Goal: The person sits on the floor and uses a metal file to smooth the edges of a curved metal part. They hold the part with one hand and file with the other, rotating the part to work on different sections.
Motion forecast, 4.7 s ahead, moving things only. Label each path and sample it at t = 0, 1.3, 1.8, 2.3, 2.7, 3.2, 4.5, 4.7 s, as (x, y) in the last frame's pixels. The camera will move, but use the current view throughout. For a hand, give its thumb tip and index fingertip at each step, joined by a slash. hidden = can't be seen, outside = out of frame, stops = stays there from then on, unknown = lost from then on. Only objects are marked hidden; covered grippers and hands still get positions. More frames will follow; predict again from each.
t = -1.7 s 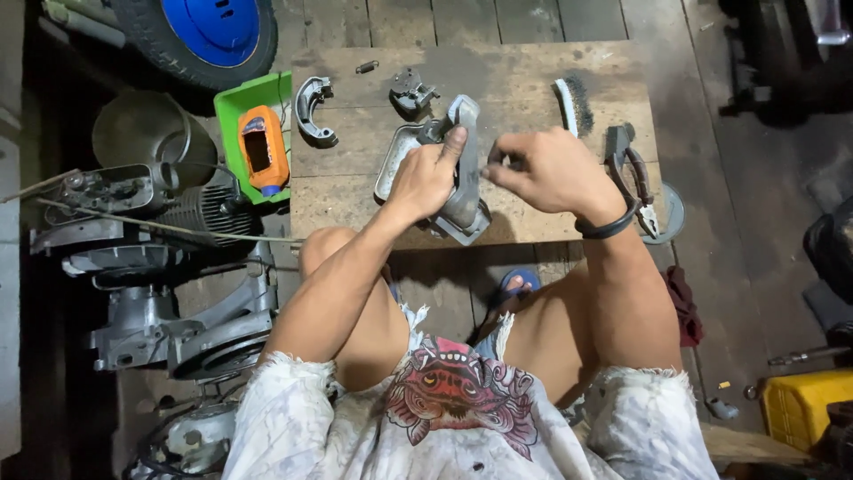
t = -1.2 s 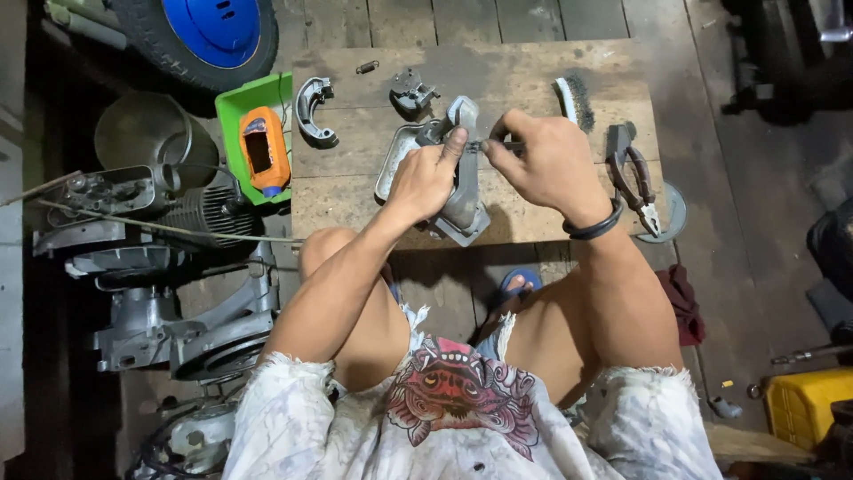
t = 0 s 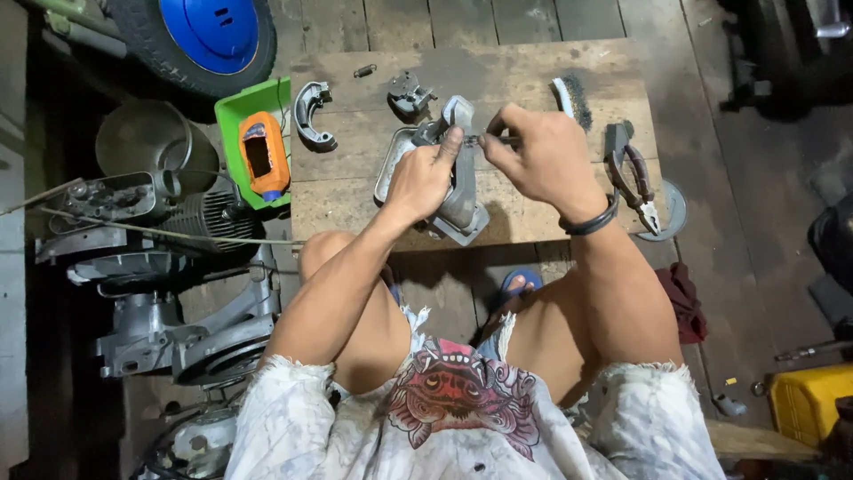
curved gray metal part with flange: (462, 171) (455, 159) (445, 145) (432, 139) (435, 143) (435, 140) (459, 159) (456, 158)
small thin metal filing tool: (496, 140) (491, 152) (482, 166) (473, 158) (480, 165) (475, 152) (491, 145) (488, 141)
left hand: (457, 135)/(449, 185) (448, 120)/(443, 175) (432, 111)/(439, 167) (408, 97)/(398, 153) (415, 104)/(410, 157) (414, 107)/(419, 155) (450, 123)/(444, 176) (446, 123)/(442, 172)
right hand: (483, 143)/(496, 139) (482, 153)/(494, 148) (469, 170)/(482, 165) (461, 159)/(484, 161) (462, 169)/(479, 172) (464, 155)/(484, 158) (481, 152)/(487, 149) (476, 148)/(480, 145)

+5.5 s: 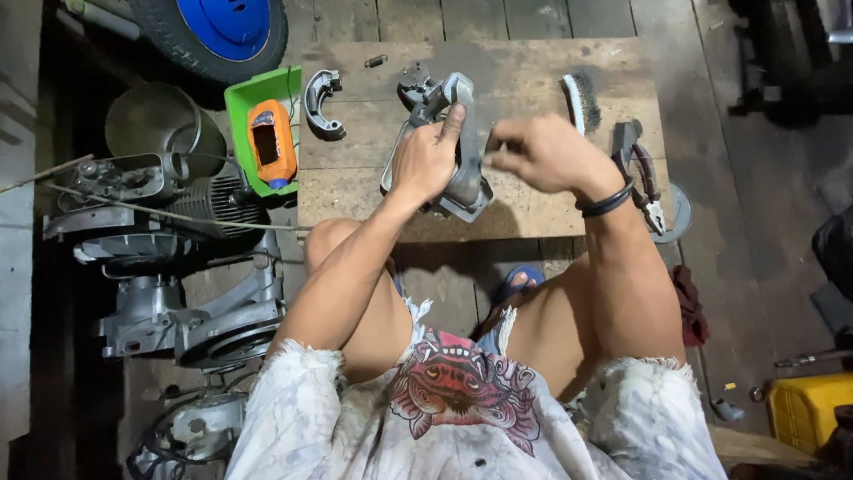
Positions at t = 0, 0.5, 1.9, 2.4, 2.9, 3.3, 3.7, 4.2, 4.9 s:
curved gray metal part with flange: (467, 147) (468, 146) (448, 120) (423, 106) (426, 116) (429, 121) (419, 114) (410, 100) (409, 86)
small thin metal filing tool: (500, 152) (498, 127) (499, 142) (501, 110) (507, 100) (502, 109) (503, 109) (497, 114) (471, 114)
left hand: (458, 108)/(454, 160) (463, 112)/(456, 160) (434, 91)/(440, 136) (389, 64)/(392, 118) (403, 89)/(418, 127) (410, 88)/(416, 132) (387, 78)/(409, 115) (367, 60)/(403, 85) (375, 53)/(387, 51)
right hand: (486, 159)/(495, 162) (491, 130)/(497, 126) (488, 143)/(498, 149) (496, 114)/(498, 108) (505, 104)/(510, 87) (502, 111)/(500, 99) (502, 113)/(498, 102) (493, 115)/(500, 113) (470, 117)/(476, 119)

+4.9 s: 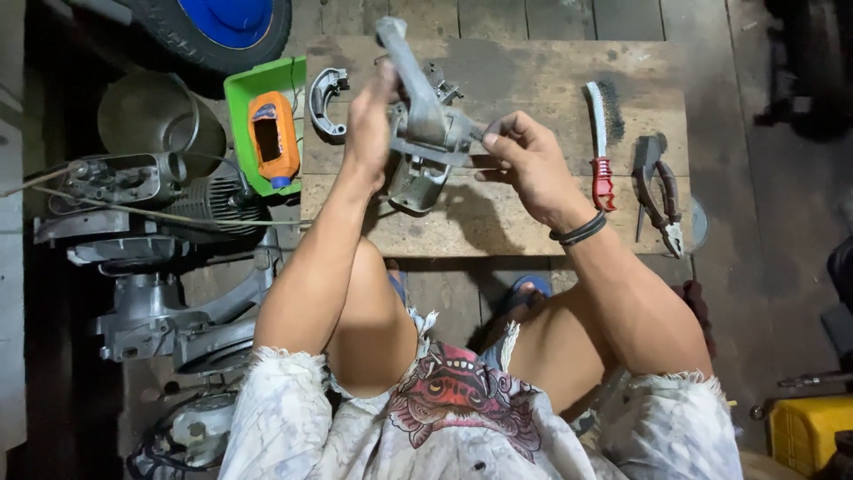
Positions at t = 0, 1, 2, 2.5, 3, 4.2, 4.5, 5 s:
curved gray metal part with flange: (422, 103) (415, 123) (437, 115) (435, 114) (435, 115) (437, 120) (434, 119) (440, 125)
small thin metal filing tool: (488, 135) (474, 120) (497, 126) (483, 143) (483, 140) (488, 148) (482, 161) (488, 155)
left hand: (388, 72)/(399, 60) (443, 180)/(429, 95) (441, 174)/(451, 86) (443, 176)/(450, 89) (445, 179)/(449, 89) (456, 184)/(452, 91) (453, 178)/(448, 91) (456, 187)/(455, 97)
right hand: (486, 139)/(493, 141) (475, 120)/(483, 125) (487, 131)/(490, 120) (470, 152)/(480, 144) (474, 145)/(488, 139) (486, 146)/(493, 144) (478, 156)/(486, 159) (481, 155)/(492, 158)

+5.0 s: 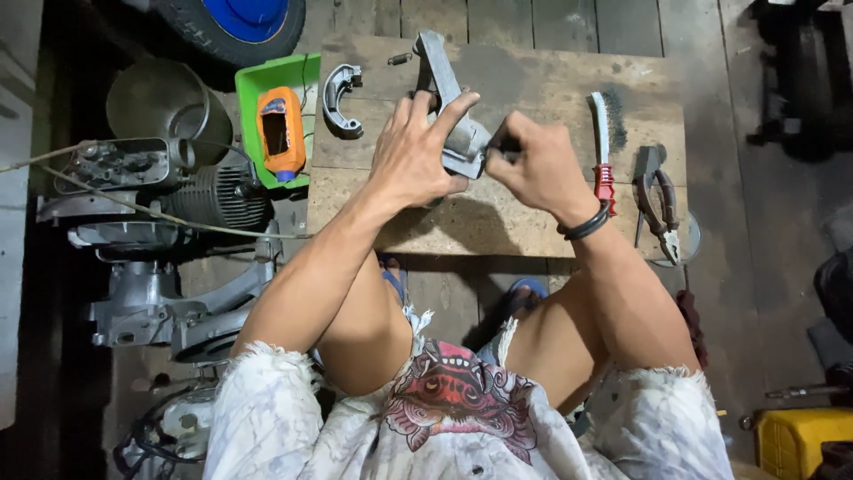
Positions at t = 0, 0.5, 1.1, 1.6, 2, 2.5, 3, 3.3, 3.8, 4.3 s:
right hand: (495, 152)/(505, 154) (476, 167)/(490, 160) (490, 154)/(496, 151) (486, 156)/(494, 155) (492, 154)/(500, 149) (499, 146)/(507, 144) (478, 173)/(489, 162) (488, 168)/(498, 160) (493, 172)/(500, 166) (495, 167)/(505, 160)

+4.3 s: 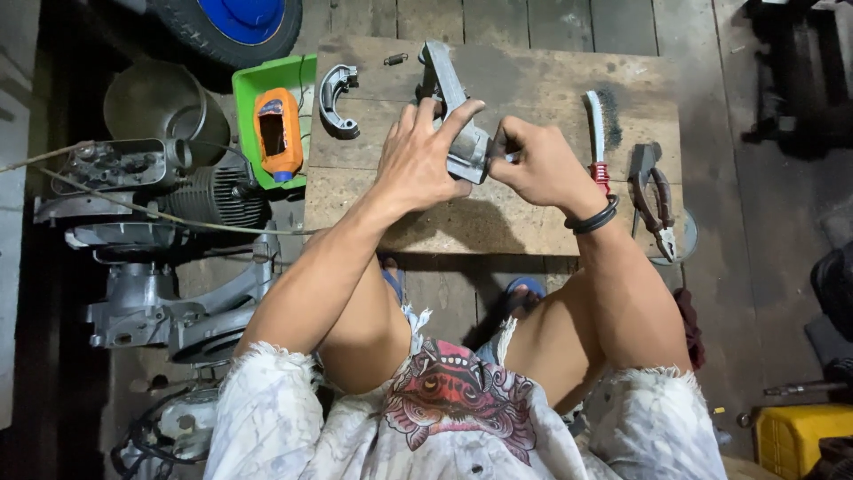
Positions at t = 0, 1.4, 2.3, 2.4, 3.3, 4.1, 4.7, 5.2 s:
right hand: (491, 164)/(501, 156) (487, 167)/(494, 162) (498, 153)/(504, 153) (500, 155)/(506, 154) (494, 157)/(500, 153) (500, 144)/(506, 142) (496, 147)/(503, 143) (497, 151)/(504, 147)

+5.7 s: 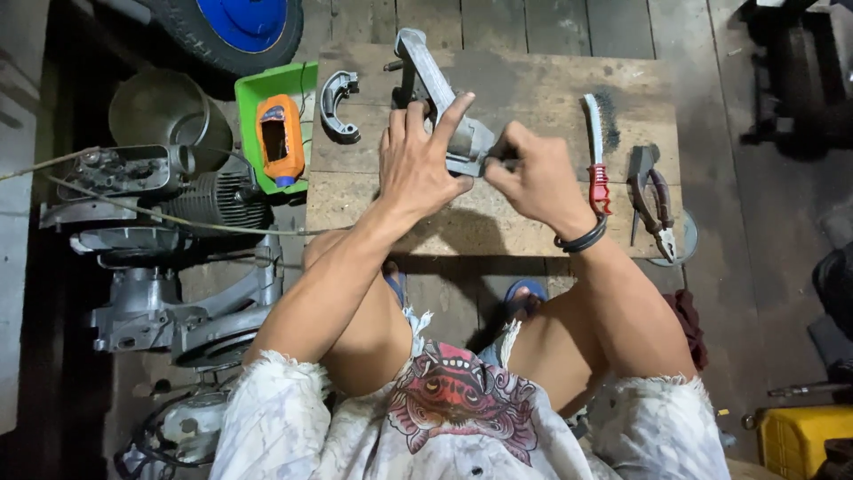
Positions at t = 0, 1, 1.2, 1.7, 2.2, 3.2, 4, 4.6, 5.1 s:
small thin metal filing tool: (501, 161) (503, 152) (498, 157) (507, 143) (492, 167) (507, 148) (499, 156) (509, 147) (552, 110)
left hand: (464, 183)/(464, 98) (470, 176)/(457, 89) (470, 176)/(459, 90) (466, 174)/(454, 87) (465, 176)/(455, 90) (465, 175)/(461, 93) (469, 167)/(454, 89) (468, 174)/(453, 87) (458, 178)/(438, 88)
right hand: (487, 166)/(498, 160) (498, 147)/(500, 152) (491, 156)/(502, 157) (500, 136)/(512, 144) (488, 169)/(498, 169) (501, 141)/(510, 148) (495, 153)/(504, 157) (500, 136)/(507, 147) (547, 105)/(551, 103)

